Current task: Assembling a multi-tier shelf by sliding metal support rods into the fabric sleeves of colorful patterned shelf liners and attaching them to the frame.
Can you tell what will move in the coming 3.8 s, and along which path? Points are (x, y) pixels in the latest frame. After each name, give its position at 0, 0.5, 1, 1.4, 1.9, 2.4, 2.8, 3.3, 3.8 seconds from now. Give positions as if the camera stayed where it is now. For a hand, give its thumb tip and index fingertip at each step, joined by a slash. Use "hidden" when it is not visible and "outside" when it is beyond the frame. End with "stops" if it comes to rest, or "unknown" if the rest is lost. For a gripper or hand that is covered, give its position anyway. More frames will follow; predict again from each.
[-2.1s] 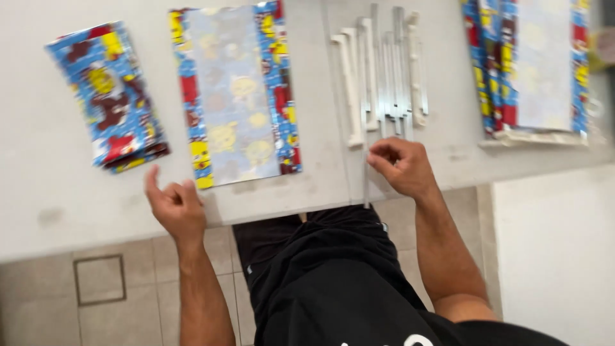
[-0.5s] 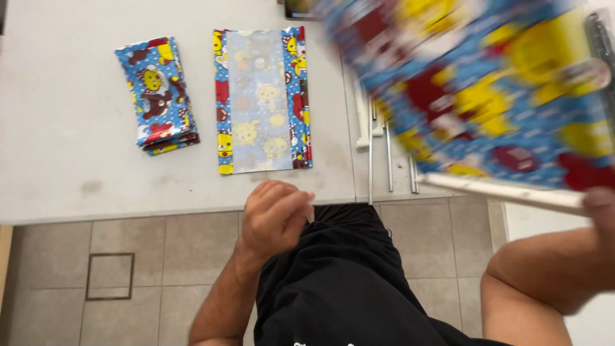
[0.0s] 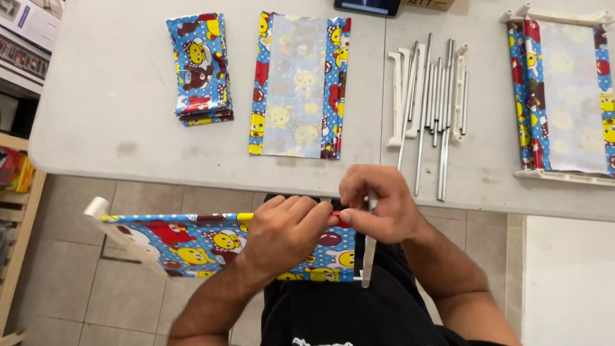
blue cartoon-print fabric liner: (221, 248) (202, 217) (196, 219) (225, 241) (253, 323) (167, 261) (194, 237) (269, 249) (277, 247)
white plastic side bracket: (369, 245) (323, 203) (311, 179) (222, 194) (276, 280) (310, 221) (340, 220) (395, 206) (468, 137)
white plastic side bracket: (125, 235) (144, 229) (118, 248) (140, 292) (141, 285) (142, 277) (141, 258) hidden hidden
long metal rod: hidden hidden hidden hidden hidden hidden hidden (302, 215) (283, 214)
long metal rod: hidden hidden hidden hidden hidden hidden hidden (340, 242) (335, 230)
left hand: (333, 216)/(328, 212) (316, 212)/(305, 217) (292, 196)/(278, 203) (221, 162)/(215, 187) (298, 238)/(300, 237) (326, 231)/(314, 232) (336, 226)/(315, 230) (301, 226)/(280, 236) (283, 217)/(261, 228)
right hand: (337, 218)/(345, 207) (298, 215)/(319, 207) (299, 216)/(309, 177) (322, 264)/(286, 229) (298, 270)/(295, 262) (323, 242)/(321, 225) (319, 248)/(338, 225) (358, 231)/(388, 222) (555, 98)/(546, 107)

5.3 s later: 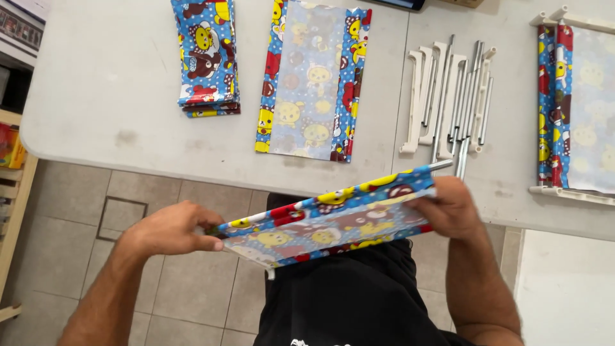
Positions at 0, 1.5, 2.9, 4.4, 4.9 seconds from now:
blue cartoon-print fabric liner: (327, 221) (315, 87) (312, 76) stops
white plastic side bracket: (242, 256) hidden (214, 178) (283, 58) (291, 53)
long metal rod: (332, 197) hidden (482, 83) (468, 113) (468, 113)
long metal rod: (351, 248) hidden (345, 180) (377, 159) (413, 150)
right hand: (406, 202)/(406, 208) (304, 5)/outside (510, 122)/(520, 140) (451, 181)/(444, 201) (449, 159)/(468, 168)

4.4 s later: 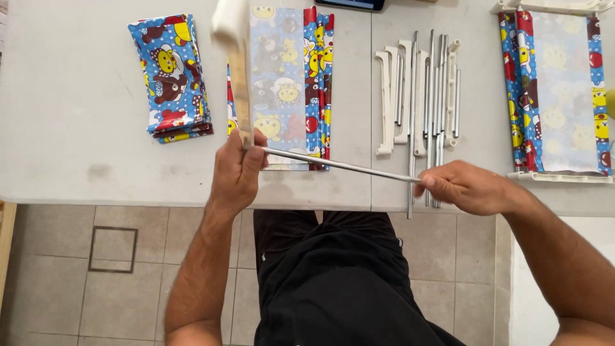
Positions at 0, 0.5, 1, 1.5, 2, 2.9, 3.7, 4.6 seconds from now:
white plastic side bracket: (238, 77) (249, 68) (196, 70) (343, 113) (375, 106) (398, 95) stops
long metal rod: (346, 166) (382, 152) (398, 138) (442, 88) (450, 110) (465, 107) stops
blue cartoon-print fabric liner: (563, 91) (563, 91) (563, 91) (563, 91) (563, 91) (563, 91) outside (194, 240)
white plastic side bracket: (562, 178) (562, 178) (562, 178) (562, 178) (562, 178) (562, 178) hidden (380, 283)
white plastic side bracket: (562, 7) (562, 7) hidden hidden hidden hidden hidden outside
left hand: (257, 144)/(264, 143) (255, 130)/(267, 143) (208, 119)/(216, 129) (339, 172)/(335, 146) (384, 139)/(372, 121) (409, 126)/(398, 102) (399, 123)/(393, 101) (333, 320)/(322, 275)
right hand: (423, 178)/(421, 197) (419, 156)/(439, 162) (442, 150)/(452, 155) (426, 139)/(434, 130) (450, 135)/(460, 131) (494, 128)/(519, 115) outside (404, 224)/(391, 207)

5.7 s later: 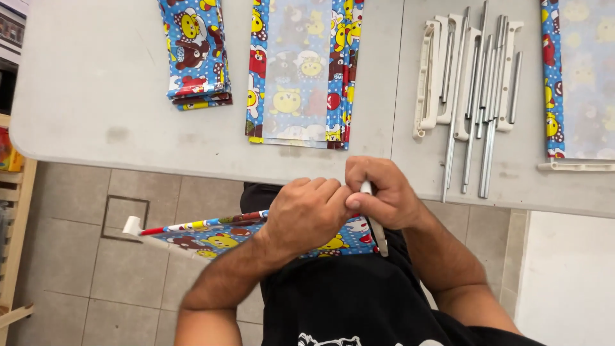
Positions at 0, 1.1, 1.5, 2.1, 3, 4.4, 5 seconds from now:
blue cartoon-print fabric liner: (245, 238) (254, 223) (254, 222) (250, 220) (252, 219) (242, 216) (237, 220)
white plastic side bracket: (375, 221) (372, 213) (373, 218) (369, 223) (367, 222) (358, 214) (360, 217)
white plastic side bracket: (154, 240) (169, 220) (168, 218) (171, 215) (171, 215) (154, 211) (150, 222)
left hand: (354, 202)/(339, 204) (356, 193)/(345, 194) (354, 203)/(347, 202) (350, 208)/(340, 206) (346, 208)/(338, 205) stops
right hand: (348, 201)/(356, 198) (342, 192)/(358, 185) (340, 205)/(360, 191) (334, 210)/(357, 200) (333, 210)/(356, 201) (331, 211)/(348, 198) (327, 213)/(351, 201)

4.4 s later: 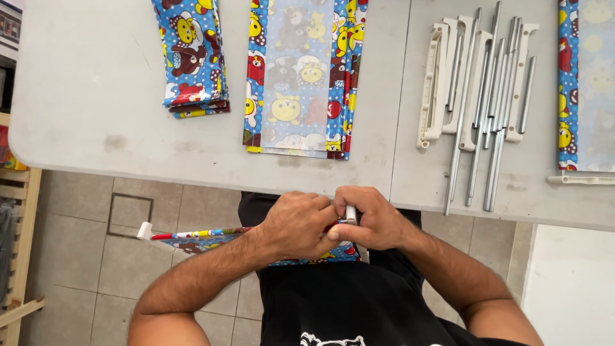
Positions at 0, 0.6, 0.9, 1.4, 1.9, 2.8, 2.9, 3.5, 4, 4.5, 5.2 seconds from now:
blue cartoon-print fabric liner: (235, 240) (231, 245) (231, 243) (231, 243) (234, 242) (269, 241) (278, 217) (261, 226) (270, 233) (284, 232) (205, 211)
white plastic side bracket: (357, 233) (357, 234) (358, 233) (359, 236) (356, 232) (349, 193) (331, 162) (333, 190) (363, 254) (391, 223) (394, 222)
white plastic side bracket: (147, 233) (144, 243) (143, 240) (140, 239) (145, 235) (141, 254) (142, 245) (150, 197) (146, 216) (140, 238) (74, 234)
long metal rod: hidden hidden hidden hidden hidden hidden hidden (340, 250) (364, 247) (393, 243) (354, 205)
left hand: (341, 228)/(327, 223) (343, 231)/(332, 226) (344, 232)/(333, 228) (345, 233)/(335, 230) (341, 223)/(325, 222) (324, 191)/(306, 192) (304, 155)/(289, 169) (358, 160)/(338, 180) (350, 194)/(334, 206) (359, 168)/(347, 163) (347, 178)/(331, 175)
right hand: (328, 231)/(346, 216) (324, 233)/(349, 220) (326, 236)/(352, 222) (330, 240)/(355, 227) (334, 223)/(338, 215) (344, 217)/(353, 165) (354, 209)/(359, 165) (350, 300)/(345, 264) (342, 270)/(347, 231) (359, 162)/(361, 161) (341, 188)/(379, 175)

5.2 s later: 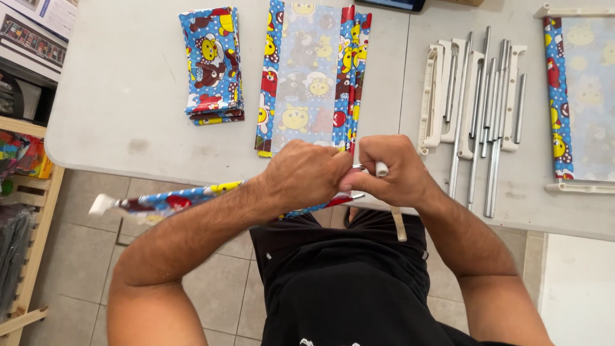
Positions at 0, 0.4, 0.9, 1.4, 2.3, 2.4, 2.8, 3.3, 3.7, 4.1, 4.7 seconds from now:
blue cartoon-print fabric liner: (221, 197) (188, 202) (203, 192) (240, 193) (355, 173) (355, 172) (362, 167) (395, 144) (454, 120) (433, 164) (373, 172)
white plastic side bracket: (392, 202) (470, 140) (501, 86) (461, 90) stops
white plastic side bracket: (108, 207) (86, 219) (117, 202) (172, 193) (249, 170) (247, 173) (242, 175) (138, 133) (77, 163) (200, 118) (235, 116)
long metal rod: (357, 196) (335, 174) (358, 165) (402, 181) (351, 195) (349, 196) (346, 198) (259, 182) (197, 168) (300, 158) hidden
long metal rod: (357, 166) (333, 157) (335, 164) (369, 194) (385, 144) (380, 145) (384, 132) (425, 116) (474, 95) (453, 133) (398, 142)
left hand: (350, 170)/(336, 170) (332, 163)/(306, 164) (337, 171)/(309, 168) (366, 203)/(355, 188) (233, 200)/(237, 187) (248, 201)/(245, 191) (250, 192)/(250, 185) (150, 158)/(152, 149) (92, 180)/(95, 167) (209, 142)/(208, 131) (232, 151)/(267, 129)
right hand: (344, 178)/(380, 168) (529, 100)/(504, 106) (508, 127)/(513, 122) (345, 210)/(344, 193) (428, 140)/(427, 143) (426, 147)/(423, 147) (427, 143)/(439, 111) (469, 127)/(481, 114) (544, 130)/(559, 102) (554, 119)/(560, 92) (507, 167)/(489, 142)

